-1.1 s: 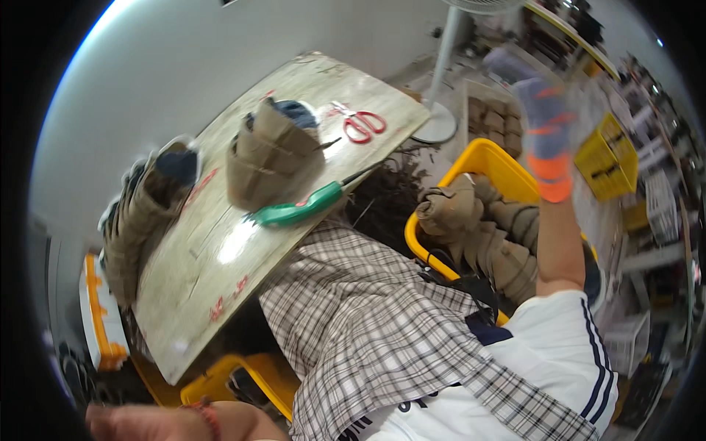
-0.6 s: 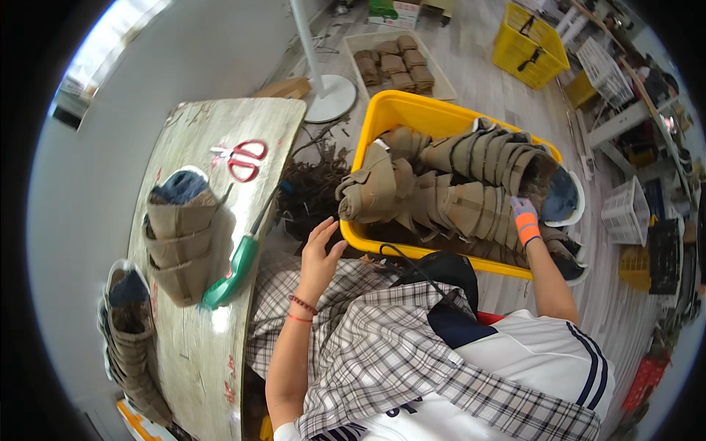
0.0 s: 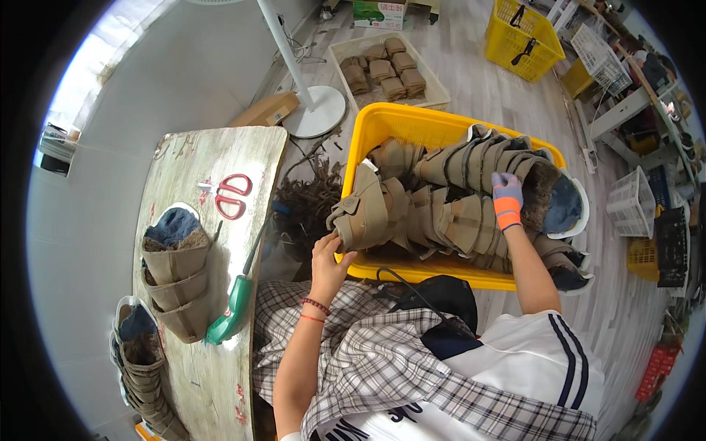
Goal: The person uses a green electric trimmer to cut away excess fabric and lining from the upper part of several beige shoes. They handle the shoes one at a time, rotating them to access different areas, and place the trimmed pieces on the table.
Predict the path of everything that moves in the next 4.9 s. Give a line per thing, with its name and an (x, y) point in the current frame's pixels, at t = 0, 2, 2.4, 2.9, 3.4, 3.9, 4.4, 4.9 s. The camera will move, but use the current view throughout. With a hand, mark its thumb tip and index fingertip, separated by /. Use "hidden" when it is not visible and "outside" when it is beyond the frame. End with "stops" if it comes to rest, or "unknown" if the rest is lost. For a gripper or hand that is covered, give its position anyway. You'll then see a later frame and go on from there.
short stack of beige shoe uppers: (176, 276) (176, 276) (163, 307) (158, 303) (148, 305) stops
stack of beige shoe uppers: (535, 190) (259, 121) (183, 206) (148, 241) stops
stack of beige shoe uppers: (477, 163) (477, 163) (477, 163) (459, 160) (468, 159) (336, 103) (179, 220) (178, 222)
left hand: (353, 256)/(341, 239) (244, 287)/(231, 272) (212, 276)/(193, 260) (184, 260)/(174, 245) (194, 295)/(180, 281) (222, 309)/(203, 294) (204, 304)/(183, 293) (244, 380)/(236, 374)
right hand: (499, 172)/(509, 174) (282, 172)/(311, 146) (193, 252)/(189, 223) (450, 127)/(464, 140) (427, 163)/(440, 169) (337, 131)/(369, 131) (182, 246)/(208, 219) (298, 146)/(304, 138)

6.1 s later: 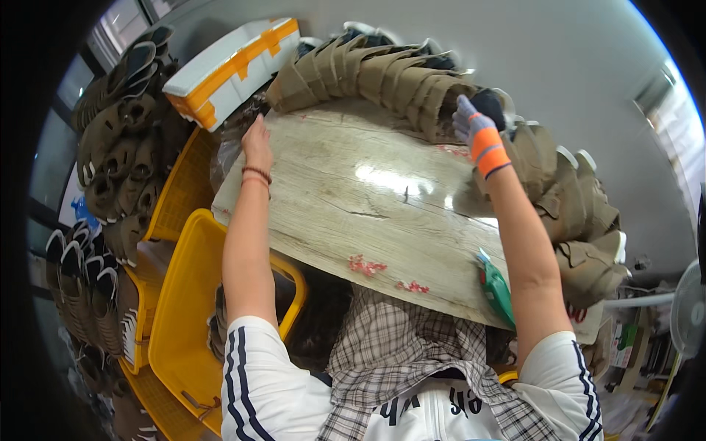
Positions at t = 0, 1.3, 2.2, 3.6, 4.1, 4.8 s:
long stack of beige shoe uppers: (381, 79) (184, 299) (223, 286) hidden hidden (241, 320)
stack of beige shoe uppers: hidden hidden hidden (504, 397) (506, 393) (520, 398)
left hand: (260, 115)/(262, 115) (165, 382)/(164, 364) (215, 339)/(219, 346) (513, 383)/(521, 374) (498, 389)/(504, 378) (506, 403)/(517, 395)
right hand: (461, 99)/(456, 110) (207, 283)/(240, 262) (267, 300)/(273, 288) (506, 422)/(503, 424) (503, 395)/(496, 402) (489, 408)/(487, 401)

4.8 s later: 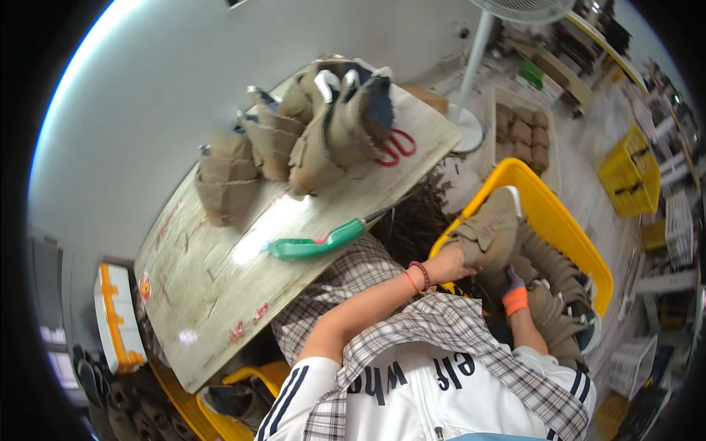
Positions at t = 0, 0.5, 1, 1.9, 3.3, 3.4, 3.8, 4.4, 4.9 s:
green electric trimmer: (318, 243) (318, 243) (318, 243) (305, 245) (310, 297) (309, 300) (291, 315) (264, 325) (260, 308)
stack of beige shoe uppers: (499, 243) (490, 218) (169, 202) (155, 235) stops
beige shoe upper: hidden hidden hidden (153, 286) (243, 327) (242, 327) (221, 340) (196, 346) (200, 324)
left hand: (473, 273)/(477, 254) (441, 283)/(447, 259) (233, 247)/(216, 230) (156, 289)/(151, 279) (218, 348)/(217, 350) (220, 348)/(217, 349) (208, 365)/(203, 346) (232, 364)/(210, 352) (258, 341)/(251, 332)
right hand: (504, 270)/(497, 266) (527, 249)/(529, 232) (270, 124)/(277, 98) (318, 257)/(306, 228) (336, 302)/(308, 280) (335, 306)/(306, 284) (318, 321)/(290, 299) (290, 341)/(265, 314) (282, 331)/(269, 299)

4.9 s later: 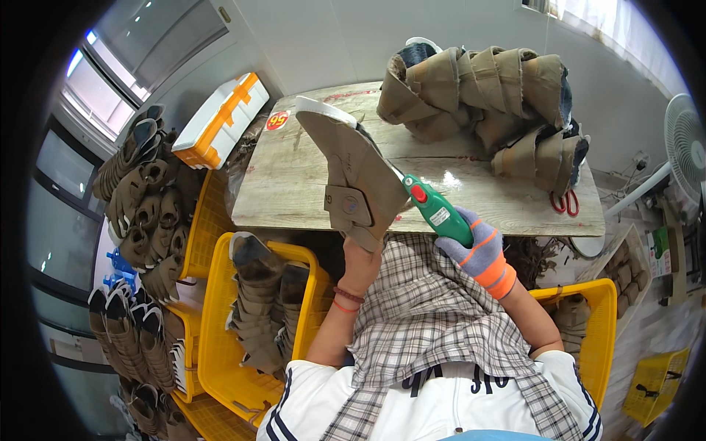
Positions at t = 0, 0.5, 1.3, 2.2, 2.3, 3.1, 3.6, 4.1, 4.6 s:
green electric trimmer: (437, 211) (458, 209) (476, 206) (489, 206) (482, 206) (462, 228) (453, 226) (456, 210) (472, 216)
beige shoe upper: (355, 176) (379, 176) (308, 156) (305, 164) (305, 164) (305, 164) (305, 164) (305, 164) hidden
beige shoe upper: (404, 88) (404, 88) (404, 88) (361, 110) (347, 137) (372, 185) (377, 181) (360, 156) (285, 152)
left hand: (380, 236)/(385, 223) (394, 242)/(406, 228) (306, 192)/(303, 187) (330, 114)/(333, 106) (303, 133)/(311, 126) (317, 179)/(329, 173) (317, 180)/(333, 169) (369, 212)/(362, 192) (313, 209)/(307, 199)
right hand: (439, 241)/(449, 211) (459, 241)/(466, 221) (475, 221)/(480, 217) (482, 232)/(498, 213) (477, 233)/(495, 207) (464, 252)/(480, 217) (453, 251)/(470, 213) (448, 241)/(463, 208) (467, 242)/(481, 220)

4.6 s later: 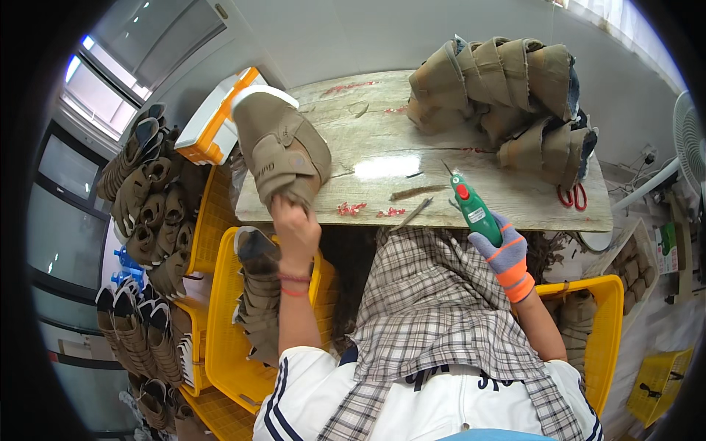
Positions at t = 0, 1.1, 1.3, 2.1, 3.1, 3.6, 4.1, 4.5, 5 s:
green electric trimmer: (474, 211) (508, 194) (485, 198) (463, 220) (458, 181) (476, 163) (498, 191) (518, 198) (518, 203)
stack of beige shoe uppers: (494, 75) (494, 75) (494, 75) (494, 75) (494, 75) (494, 75) (494, 75) (494, 75) (522, 73)
beige shoe upper: (281, 149) (313, 90) stops
beige shoe upper: (437, 75) (373, 92) (355, 138) (377, 170) (380, 126) (407, 140) (360, 97) (366, 114) (366, 114)
left hand: (313, 205)/(306, 195) (324, 90)/(330, 84) (293, 133)/(302, 124) (319, 160)/(330, 154) (387, 195)/(387, 183) (403, 224)/(412, 209) (362, 144)/(357, 132) (432, 89)/(437, 90) (452, 71)/(450, 80)
right hand: (470, 237)/(485, 214) (499, 219)/(521, 194) (484, 224)/(508, 192) (464, 246)/(485, 210) (455, 213)/(469, 181) (475, 195)/(479, 177) (493, 212)/(504, 198) (512, 219)/(520, 211) (511, 225)/(521, 216)

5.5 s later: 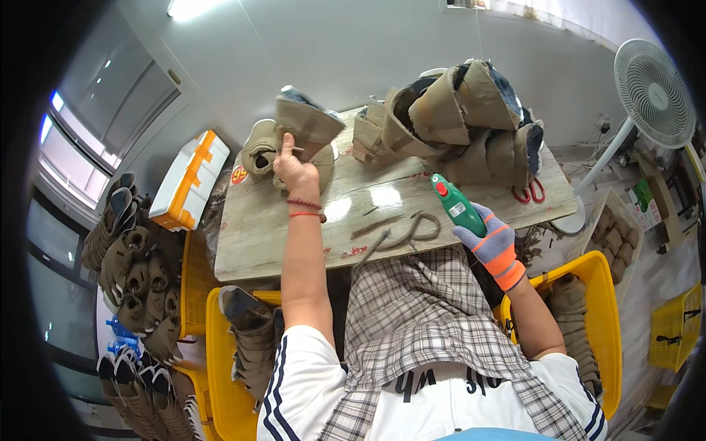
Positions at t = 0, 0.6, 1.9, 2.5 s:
green electric trimmer: (458, 206) (430, 238) (404, 249) (438, 225)
beige shoe upper: (306, 125) (321, 217) (324, 210) (289, 123)
left hand: (285, 134)/(282, 133) (266, 228)/(274, 220) (296, 247)/(295, 224) (301, 166)/(288, 152)
right hand: (456, 230)/(471, 205) (440, 259)/(449, 225) (409, 274)/(418, 235) (436, 253)/(450, 221)

